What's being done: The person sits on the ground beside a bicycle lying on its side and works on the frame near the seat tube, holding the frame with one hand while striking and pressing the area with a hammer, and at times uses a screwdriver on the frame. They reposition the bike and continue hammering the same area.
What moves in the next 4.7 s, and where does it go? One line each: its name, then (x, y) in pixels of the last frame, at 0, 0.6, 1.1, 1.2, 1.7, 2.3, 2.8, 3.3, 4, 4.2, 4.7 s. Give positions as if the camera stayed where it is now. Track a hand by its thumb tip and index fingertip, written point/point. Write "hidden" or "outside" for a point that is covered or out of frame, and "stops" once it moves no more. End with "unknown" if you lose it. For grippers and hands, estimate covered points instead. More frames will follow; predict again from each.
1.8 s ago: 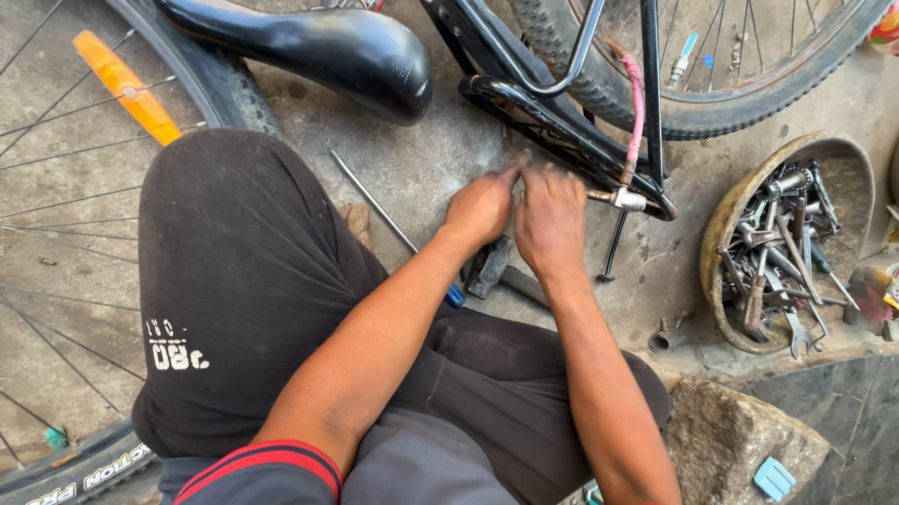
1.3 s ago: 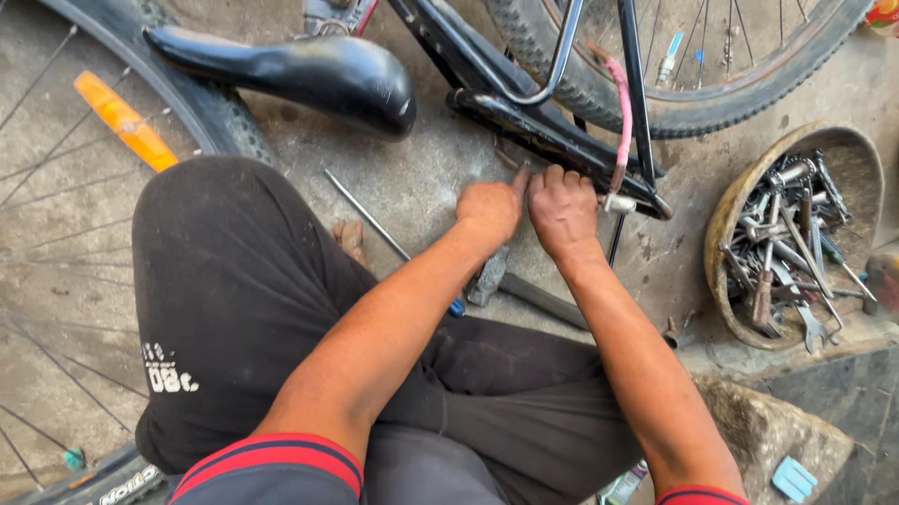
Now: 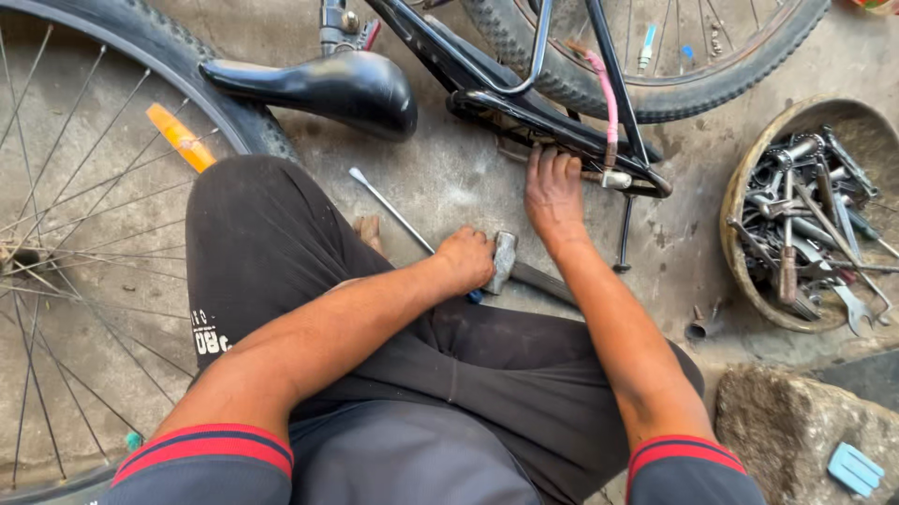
blue-handled screwdriver: (421, 241) (517, 154) (490, 83) (500, 94) (512, 111) (483, 90) (503, 106) (498, 98) (505, 100) (515, 104) (520, 107)
hammer with wooden handle: (531, 276) (531, 276) (531, 276) (531, 276) (531, 276) (531, 276) (530, 281) (595, 263) (785, 209) (707, 157) (757, 283)
left hand: (480, 275)/(477, 269) (489, 175)/(503, 159) (521, 101)/(506, 97) (534, 111)/(514, 110) (545, 131)/(524, 128) (525, 105)/(504, 110) (542, 118)/(514, 125) (539, 113)/(513, 121) (545, 117)/(521, 116) (554, 125)/(535, 117) (558, 129)/(538, 127)
right hand: (538, 178)/(541, 145) (528, 177)/(535, 142) (529, 179)/(534, 146) (529, 179)/(534, 147) (527, 180)/(535, 145) (525, 181)/(530, 145) (535, 302)/(551, 279) (582, 281)/(587, 271) (699, 215)/(678, 168) (608, 193)/(631, 164) (679, 230)/(712, 181)

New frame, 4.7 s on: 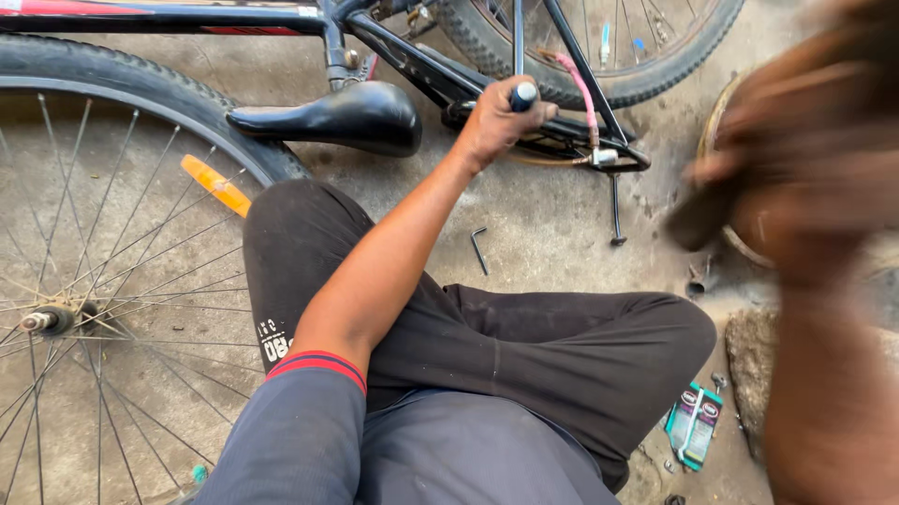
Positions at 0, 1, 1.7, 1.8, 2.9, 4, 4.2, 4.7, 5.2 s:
blue-handled screwdriver: (521, 98) (517, 103) (513, 95) (513, 94) (525, 101) (536, 98) (554, 131) (508, 85) (520, 109)
hammer with wooden handle: (759, 147) (648, 189) (605, 153) (721, 113) (653, 212) (696, 138) (557, 240) (605, 302) (593, 299)
left hand: (552, 115)/(534, 116) (553, 112)/(529, 118) (545, 105)/(539, 90) (546, 103)/(527, 104) (560, 110)/(533, 116) (560, 118)/(562, 92) (558, 135)/(575, 95) (546, 94)/(524, 101) (551, 119)/(535, 120)
right hand: (694, 136)/(708, 101) (637, 224)/(636, 221) (612, 178)/(616, 158) (688, 142)/(685, 128) (651, 232)/(648, 233) (634, 193)/(638, 186) (578, 261)/(581, 240) (605, 308)/(595, 299) (590, 308)/(580, 300)

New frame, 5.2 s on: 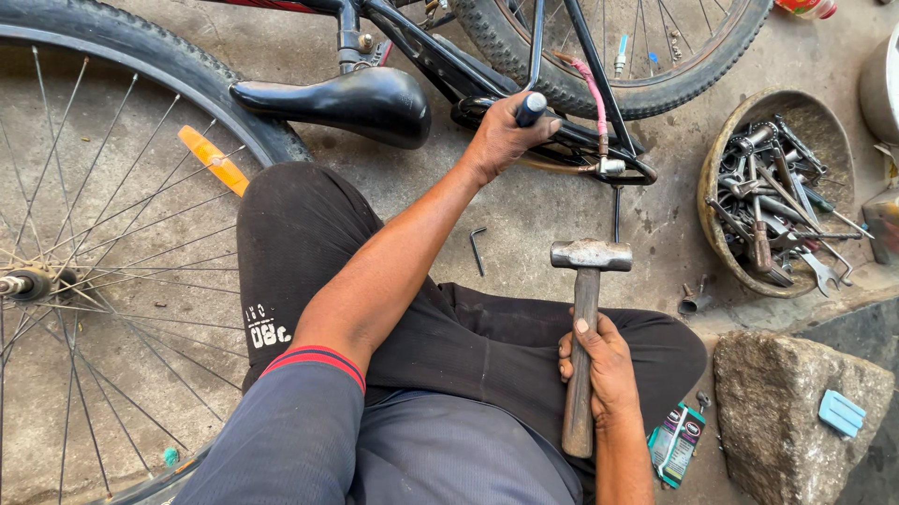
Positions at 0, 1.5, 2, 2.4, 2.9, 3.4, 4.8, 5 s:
blue-handled screwdriver: (528, 112) (558, 172) (560, 183) (526, 112) (533, 129) (556, 147) (513, 96) (501, 88)
hammer with wooden handle: (586, 311) (687, 266) (621, 256) (632, 335) (615, 332) (627, 325) (596, 292) (551, 272)
left hand: (558, 126)/(542, 125) (563, 189)/(560, 173) (565, 191)/(562, 179) (548, 140)/(532, 122) (548, 149)/(542, 126) (554, 159)/(557, 147) (543, 125)/(528, 111) (534, 119)/(515, 111)
right hand: (580, 320)/(571, 311) (670, 304)/(671, 296) (602, 285)/(606, 279) (620, 345)/(612, 335) (606, 339)/(597, 331) (620, 339)/(615, 323) (589, 297)/(581, 296) (538, 272)/(545, 277)

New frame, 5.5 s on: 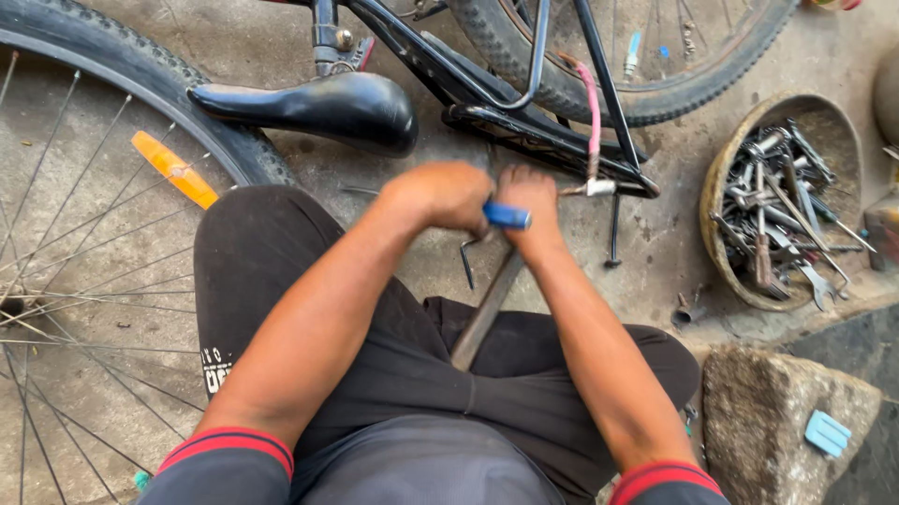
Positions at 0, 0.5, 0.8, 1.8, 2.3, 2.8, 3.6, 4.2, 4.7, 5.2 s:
blue-handled screwdriver: (471, 209) (413, 251) stops
hammer with wooden handle: (494, 292) (494, 292) (494, 292) (494, 292) (494, 292) (498, 280) (546, 220) (539, 244) (608, 256) (636, 263)
black bicycle with rear rack: (375, 17) (375, 17) (375, 17) (375, 17) (375, 17) (375, 17) (398, 62) (409, 62) (417, 61) (442, 68)
pink and rusty cable lock: (593, 164) (599, 197) (599, 196) (600, 188) (592, 185) (608, 202) (622, 269) stops
left hand: (474, 237)/(469, 216) (462, 241)/(463, 242) (468, 219)/(472, 206) (497, 236)/(500, 199) (491, 225)/(488, 189) (488, 238)/(502, 179) (440, 165)/(429, 156) (442, 122)/(447, 113) (439, 111)/(447, 93) (442, 103)/(449, 88)
right hand: (505, 191)/(511, 184) (523, 204)/(522, 193) (516, 206)/(517, 196) (543, 191)/(534, 193) (512, 202)/(512, 209) (492, 258)/(488, 261) (534, 237)/(557, 224) (543, 247)/(556, 230) (573, 229)/(581, 213) (604, 267)/(617, 244)

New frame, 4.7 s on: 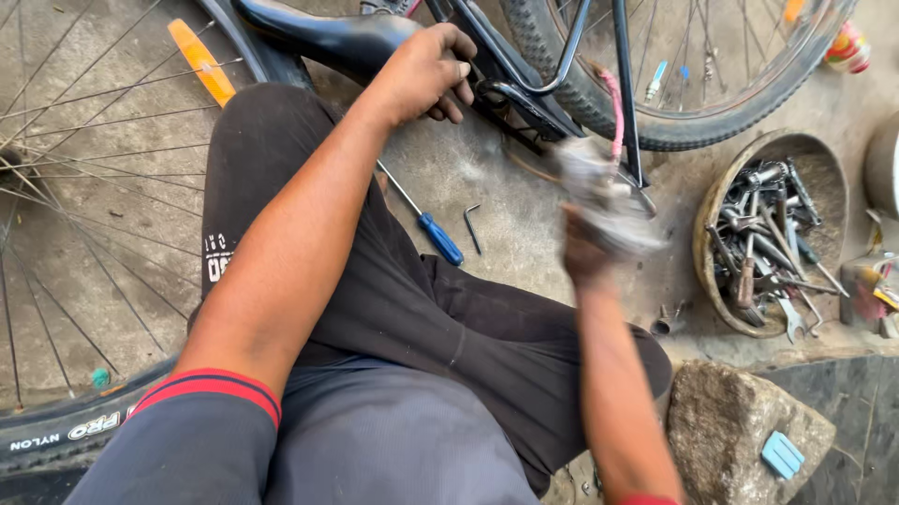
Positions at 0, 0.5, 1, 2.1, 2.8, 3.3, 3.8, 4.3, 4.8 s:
hammer with wooden handle: (597, 217) (624, 209) (535, 204) (540, 207) (563, 185) stops
black bicycle with rear rack: (449, 14) (471, 28) (454, 6) outside outside outside stops
pink and rusty cable lock: (617, 147) (617, 147) (617, 147) (617, 147) (637, 140) (623, 115) (614, 97) (618, 117) (615, 128)
left hand: (461, 68)/(471, 53) (465, 61)/(474, 50) (476, 47)/(484, 38) (473, 45)/(480, 39) (471, 53)/(478, 44) (529, 198)/(522, 153) (519, 214)/(514, 197) (507, 206)/(527, 163) (520, 214)/(527, 153)
right hand: (566, 207)/(577, 193) (591, 238)/(606, 220) (536, 228)/(556, 209) (534, 222)/(551, 220) (537, 197)/(567, 148) (532, 208)/(556, 158) (539, 198)/(542, 167) (544, 185)/(539, 167) (549, 170)/(544, 158)

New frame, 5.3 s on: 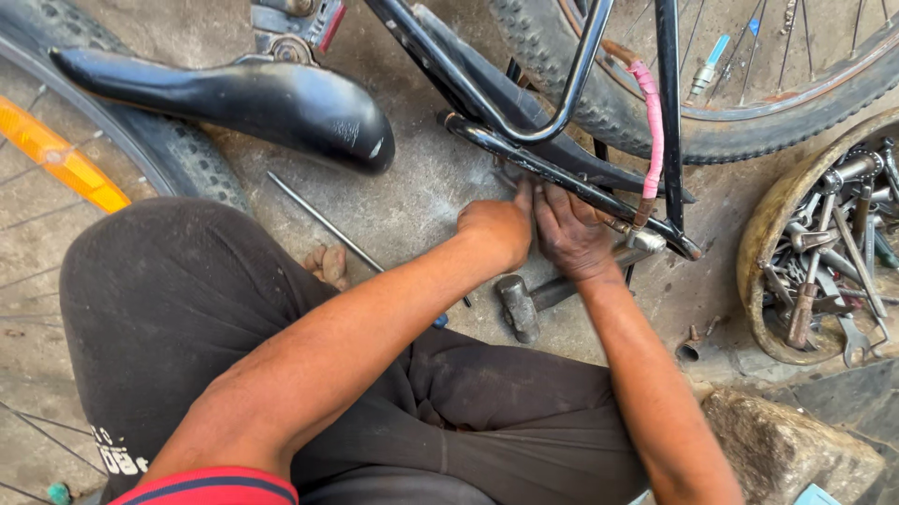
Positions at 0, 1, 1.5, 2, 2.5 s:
black bicycle with rear rack: (400, 21) (400, 21) (376, 22) outside outside
pink and rusty cable lock: (643, 210) (654, 264) (654, 264) (646, 236) (555, 185)
left hand: (510, 242)/(519, 177) (454, 262)/(464, 190) (486, 194)/(455, 132) (498, 119)/(536, 128) (507, 118)/(554, 129)
right hand: (545, 209)/(540, 193) (589, 258)/(578, 240) (631, 210)/(638, 226) (606, 211)/(605, 230) (437, 204)/(458, 191)

